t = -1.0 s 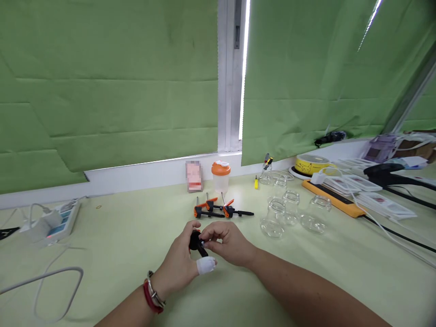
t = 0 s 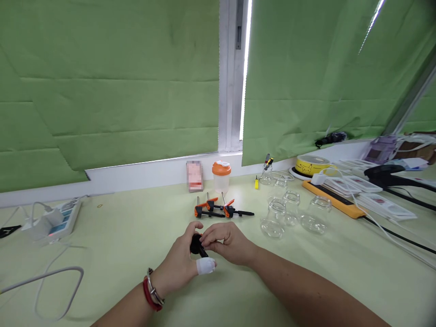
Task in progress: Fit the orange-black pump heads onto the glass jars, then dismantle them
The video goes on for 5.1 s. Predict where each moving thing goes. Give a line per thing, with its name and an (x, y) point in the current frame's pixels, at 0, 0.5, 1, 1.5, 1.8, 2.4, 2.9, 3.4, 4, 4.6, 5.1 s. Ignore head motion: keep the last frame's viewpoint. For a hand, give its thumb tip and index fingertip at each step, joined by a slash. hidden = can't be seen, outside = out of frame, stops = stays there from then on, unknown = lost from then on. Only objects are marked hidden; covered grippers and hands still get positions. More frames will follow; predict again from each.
orange-black pump head: (199, 246) (199, 246) (199, 245) (199, 245) (199, 245) (198, 242) (190, 235) (191, 229) (180, 223) (183, 222) (179, 222)
left hand: (212, 263)/(205, 230) (213, 261)/(206, 230) (212, 263)/(205, 232) (212, 262)/(207, 231) (212, 261)/(206, 232) (212, 263)/(201, 223) (196, 233)/(189, 215) (187, 238)/(198, 232) (176, 230)/(185, 221) (178, 229)/(186, 220) (187, 230)/(185, 213)
right hand: (205, 247)/(200, 248) (205, 247)/(200, 246) (205, 247)/(200, 249) (206, 246)/(199, 244) (206, 246)/(199, 244) (201, 251)/(201, 261) (209, 237)/(203, 238) (210, 230)/(203, 226) (211, 235)/(202, 222) (204, 245)/(199, 230) (202, 247)/(198, 229)

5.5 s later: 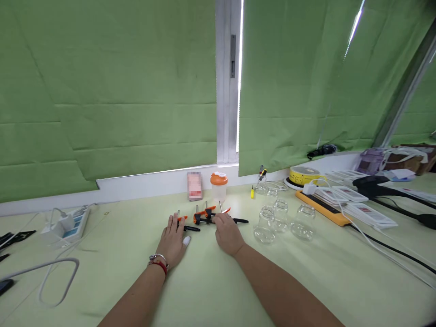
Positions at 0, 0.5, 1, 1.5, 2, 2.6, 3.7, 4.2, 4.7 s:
orange-black pump head: (230, 218) (229, 219) (230, 216) (222, 216) (195, 246) (191, 249) (188, 246) stops
clear glass jar: (266, 226) (266, 226) (266, 226) (266, 226) (266, 226) hidden (221, 233) (220, 236) (224, 229)
left hand: (187, 235)/(184, 218) (192, 238)/(195, 221) (195, 242)/(194, 223) (190, 238)/(186, 221) (194, 236)/(193, 224) (193, 241)/(190, 235) (189, 232)/(186, 231) (190, 233)/(187, 231) (186, 232)/(184, 229)
right hand: (219, 228)/(211, 222) (237, 229)/(230, 218) (237, 225)/(231, 221) (231, 225)/(222, 215) (206, 248)/(198, 240) (249, 215)/(252, 199) (221, 252)/(222, 226) (219, 257)/(221, 234) (227, 247)/(227, 220)

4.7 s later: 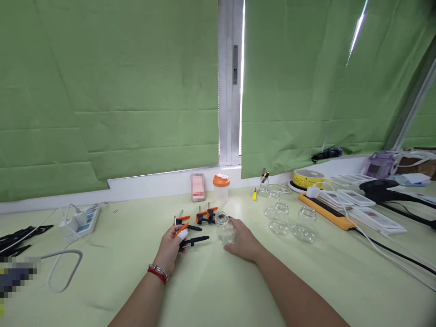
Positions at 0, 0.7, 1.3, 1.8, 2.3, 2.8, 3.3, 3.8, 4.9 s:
orange-black pump head: (189, 241) (187, 240) (186, 238) (187, 240) (191, 242) (196, 243) stops
clear glass jar: (225, 229) (233, 225) (229, 231) (226, 234) (215, 241) (213, 243) (212, 242) stops
left hand: (188, 229)/(186, 227) (186, 230)/(184, 226) (183, 229)/(181, 226) (185, 230)/(184, 226) (190, 230)/(189, 228) (194, 230)/(194, 229) stops
right hand: (227, 246)/(228, 220) (242, 239)/(236, 213) (244, 240)/(230, 216) (243, 241)/(226, 220) (234, 247)/(217, 228) (229, 252)/(215, 227) (227, 254)/(215, 226) (227, 254)/(214, 227) (220, 255)/(219, 222)

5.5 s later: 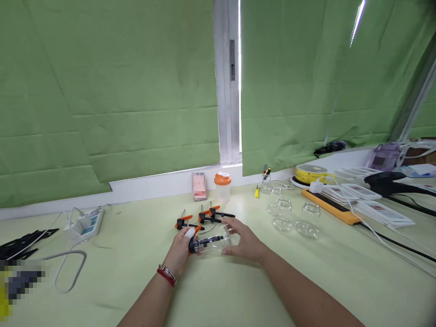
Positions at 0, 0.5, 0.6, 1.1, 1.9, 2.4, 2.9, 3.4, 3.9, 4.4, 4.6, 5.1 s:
left hand: (196, 227)/(198, 231) (198, 228)/(199, 233) (199, 228)/(199, 233) (199, 229)/(200, 232) (198, 228)/(199, 231) (198, 227)/(199, 232) (199, 228)/(199, 232) (196, 228)/(199, 230) (195, 227)/(197, 227) (208, 244)/(205, 235) stops
right hand: (223, 255)/(221, 221) (223, 245)/(220, 222) (223, 243)/(221, 223) (224, 242)/(221, 221) (229, 256)/(223, 225) (227, 248)/(223, 225) (228, 233)/(222, 230) (228, 234)/(224, 218) (228, 247)/(222, 220) (233, 231)/(227, 217) (232, 231)/(227, 218) (233, 224)/(226, 222)

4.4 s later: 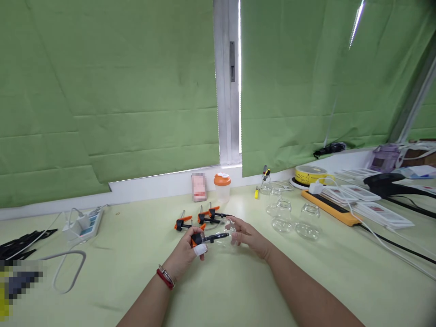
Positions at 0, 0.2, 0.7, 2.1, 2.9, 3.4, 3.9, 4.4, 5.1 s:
right hand: (232, 232)/(227, 217) (231, 231)/(227, 219) (233, 225)/(226, 223) (231, 233)/(226, 219) (233, 234)/(228, 214) (232, 234)/(226, 218) (233, 223)/(227, 234) (233, 231)/(226, 217) (232, 228)/(224, 226)

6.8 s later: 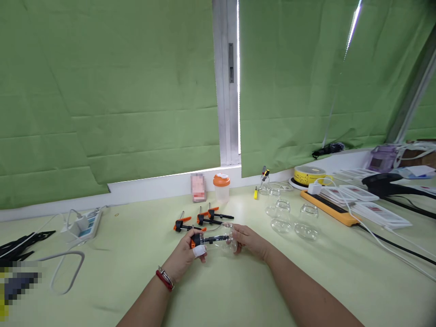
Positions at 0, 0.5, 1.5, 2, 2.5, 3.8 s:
right hand: (231, 230)/(223, 227) (231, 238)/(227, 215) (231, 232)/(224, 218) (230, 227)/(224, 222) (230, 228)/(224, 222) (230, 228)/(223, 228)

